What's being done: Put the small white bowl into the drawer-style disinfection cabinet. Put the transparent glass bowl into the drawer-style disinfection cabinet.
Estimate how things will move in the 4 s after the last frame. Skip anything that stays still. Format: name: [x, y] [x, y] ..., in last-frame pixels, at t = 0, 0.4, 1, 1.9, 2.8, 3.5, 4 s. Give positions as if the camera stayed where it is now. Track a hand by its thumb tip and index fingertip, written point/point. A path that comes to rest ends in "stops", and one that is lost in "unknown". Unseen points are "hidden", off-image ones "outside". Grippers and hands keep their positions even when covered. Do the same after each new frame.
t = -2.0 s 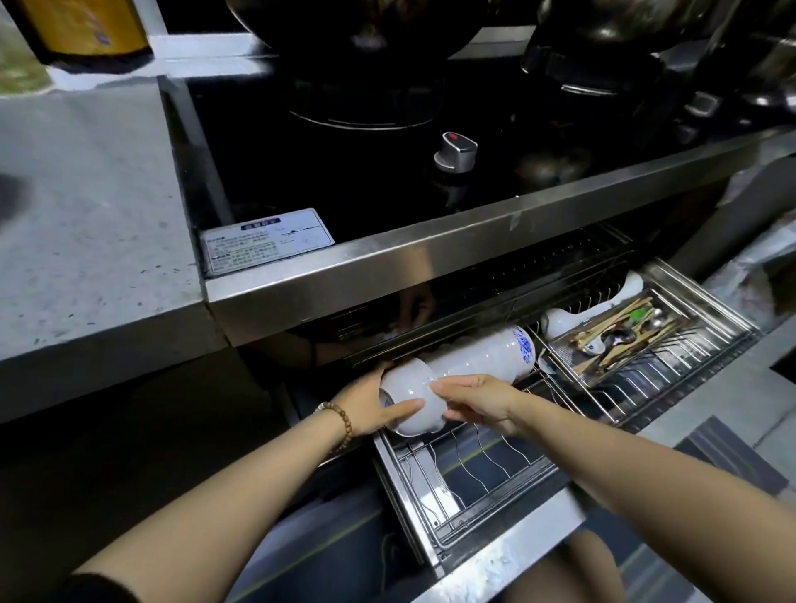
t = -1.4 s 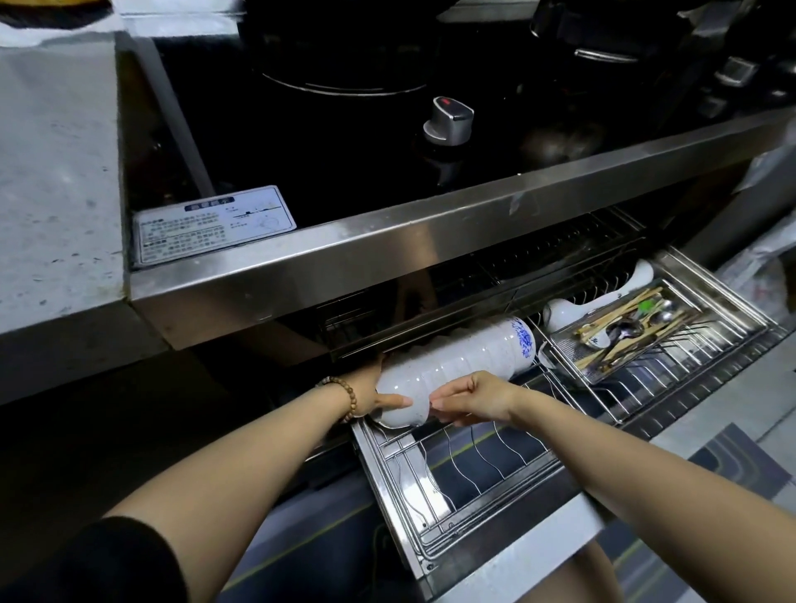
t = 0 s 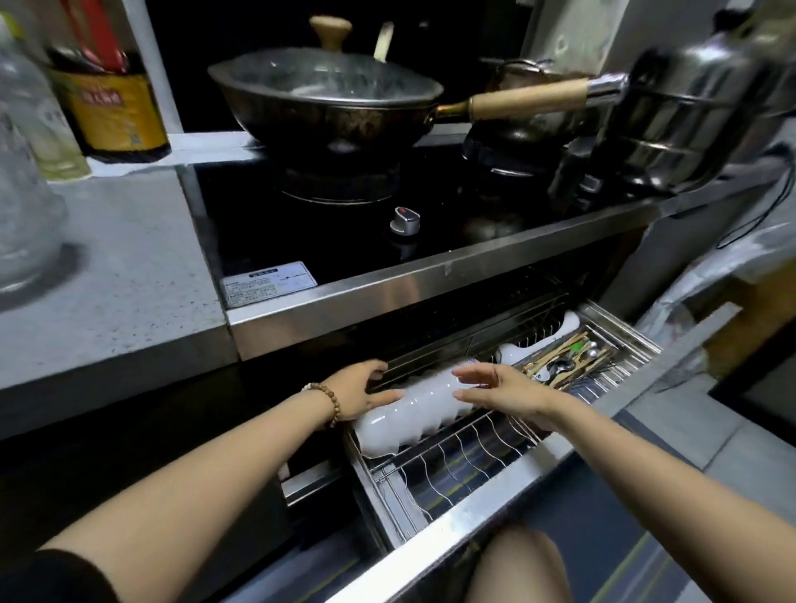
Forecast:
patterned clear glass bowl: [12, 168] [12, 168] [12, 168] outside [360, 243] [428, 427] [424, 466]
left hand: [404, 395]/[388, 366] [374, 263]/[373, 213] outside outside [276, 156]/[268, 189] [412, 374]/[410, 385] [387, 457]/[373, 410]
right hand: [453, 397]/[449, 374] [433, 273]/[436, 208] outside outside [303, 203]/[305, 220] [422, 402]/[412, 398] [415, 432]/[407, 435]

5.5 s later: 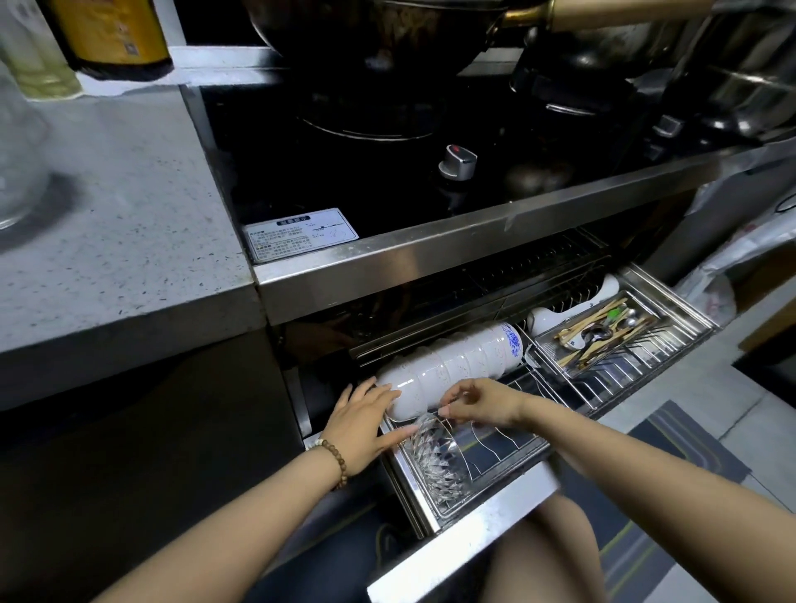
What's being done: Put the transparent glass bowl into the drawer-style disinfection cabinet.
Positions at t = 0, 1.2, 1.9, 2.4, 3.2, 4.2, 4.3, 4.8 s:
patterned clear glass bowl: outside outside outside outside [490, 287] [490, 407] [484, 413] [457, 443]
left hand: [415, 426]/[399, 384] outside outside unknown
right hand: [440, 415]/[442, 409] outside outside outside [514, 254]/[490, 257] [494, 380]/[490, 385] [487, 384]/[484, 389] [454, 406]/[451, 415]

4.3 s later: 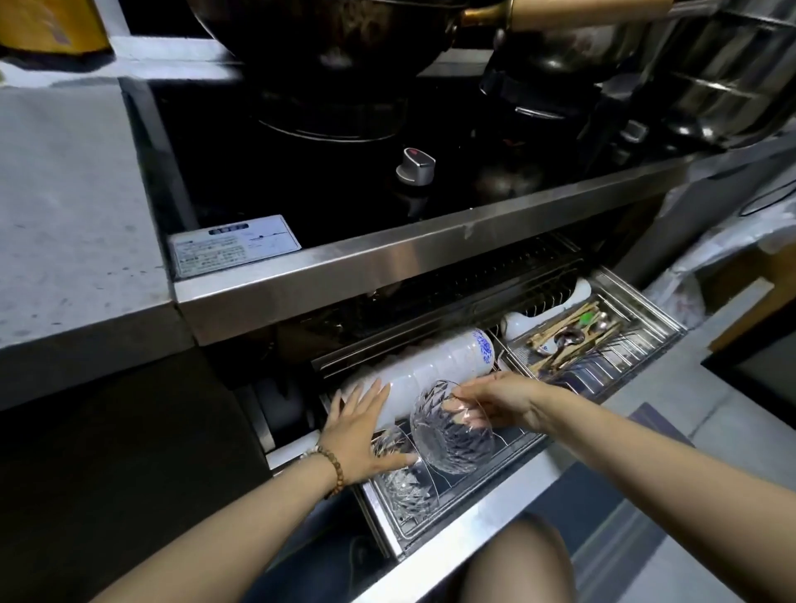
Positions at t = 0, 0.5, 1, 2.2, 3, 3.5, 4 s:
patterned clear glass bowl: [451, 426] [425, 455] [419, 457] [431, 466] stops
left hand: [418, 459]/[387, 380] [420, 463]/[386, 379] [419, 463]/[385, 380] [336, 196]/[342, 44] outside outside unknown
right hand: [453, 396]/[451, 402] [422, 419]/[418, 428] [420, 427]/[421, 437] [431, 146]/[416, 44] outside outside unknown

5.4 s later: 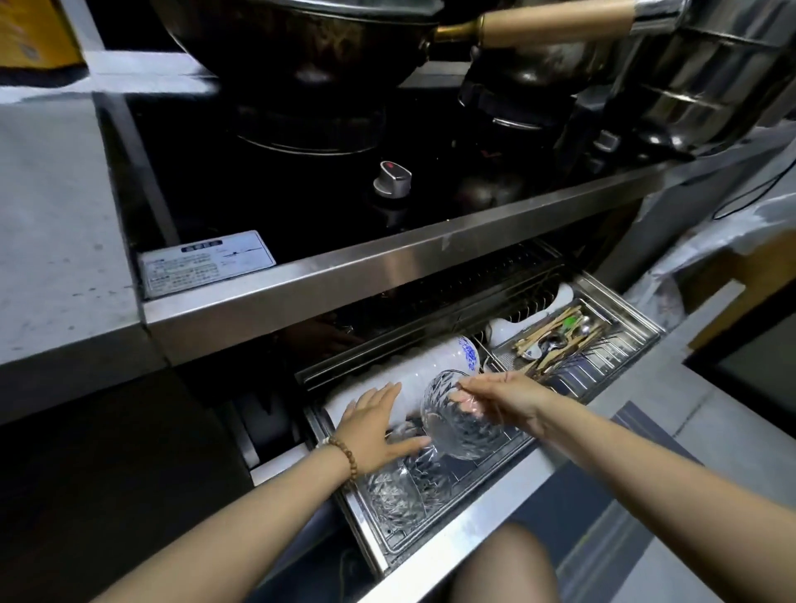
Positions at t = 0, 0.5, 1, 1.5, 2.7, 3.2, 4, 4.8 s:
patterned clear glass bowl: [463, 414] [445, 443] [436, 452] [433, 454] hidden hidden hidden [445, 452]
left hand: [430, 440]/[401, 379] [421, 465]/[394, 395] [421, 464]/[393, 395] [421, 464]/[393, 396] outside outside unknown
right hand: [457, 384]/[455, 397] [433, 412]/[433, 424] [424, 414]/[421, 425] [428, 429]/[435, 432] outside outside unknown

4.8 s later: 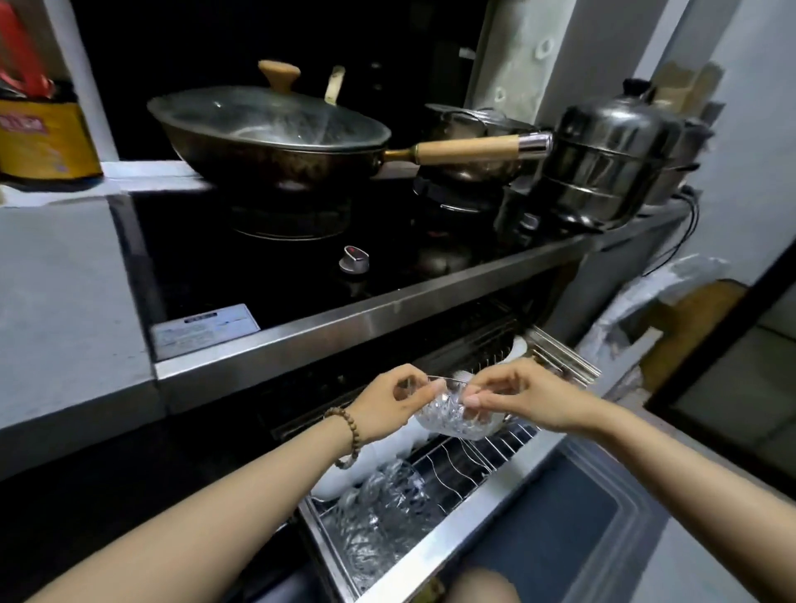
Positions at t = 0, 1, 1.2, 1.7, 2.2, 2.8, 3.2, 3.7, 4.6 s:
patterned clear glass bowl: [459, 408] [431, 466] [428, 475] stops
left hand: [444, 383]/[436, 394] [415, 487]/[381, 427] [415, 488]/[381, 428] [415, 489]/[382, 429] [406, 461]/[386, 421] [273, 258]/[272, 192] outside outside outside
right hand: [465, 404]/[459, 404] [422, 440]/[426, 449] [417, 450]/[417, 459] [419, 463]/[423, 470] [434, 427]/[437, 423] [332, 290]/[329, 231] outside outside outside

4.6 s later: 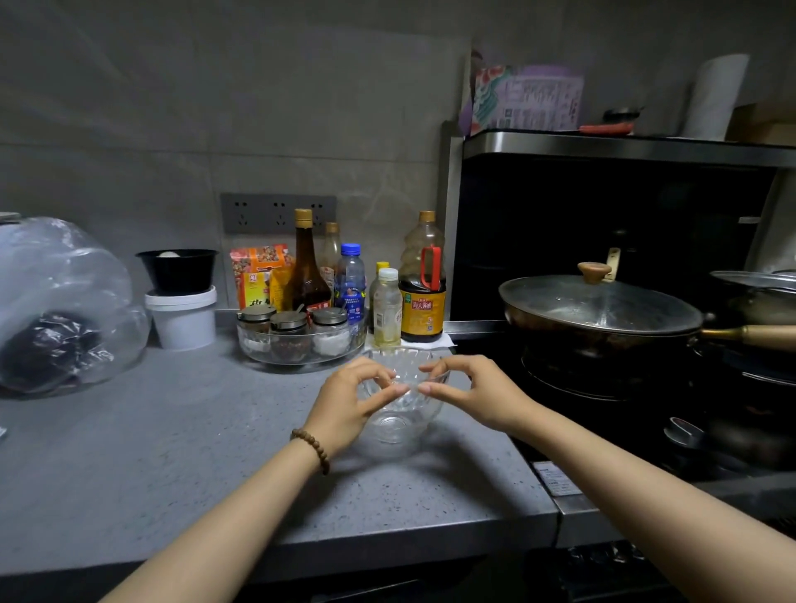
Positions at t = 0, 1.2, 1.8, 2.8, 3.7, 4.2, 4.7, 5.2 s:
patterned clear glass bowl: [400, 380] outside outside outside outside hidden hidden hidden
left hand: [408, 390]/[395, 398] outside outside outside outside [543, 401]/[520, 351] [393, 437]/[388, 402] [394, 429]/[394, 428]
right hand: [417, 391]/[430, 395] outside outside outside outside [606, 412]/[595, 369] [424, 433]/[419, 397] [405, 430]/[403, 419]

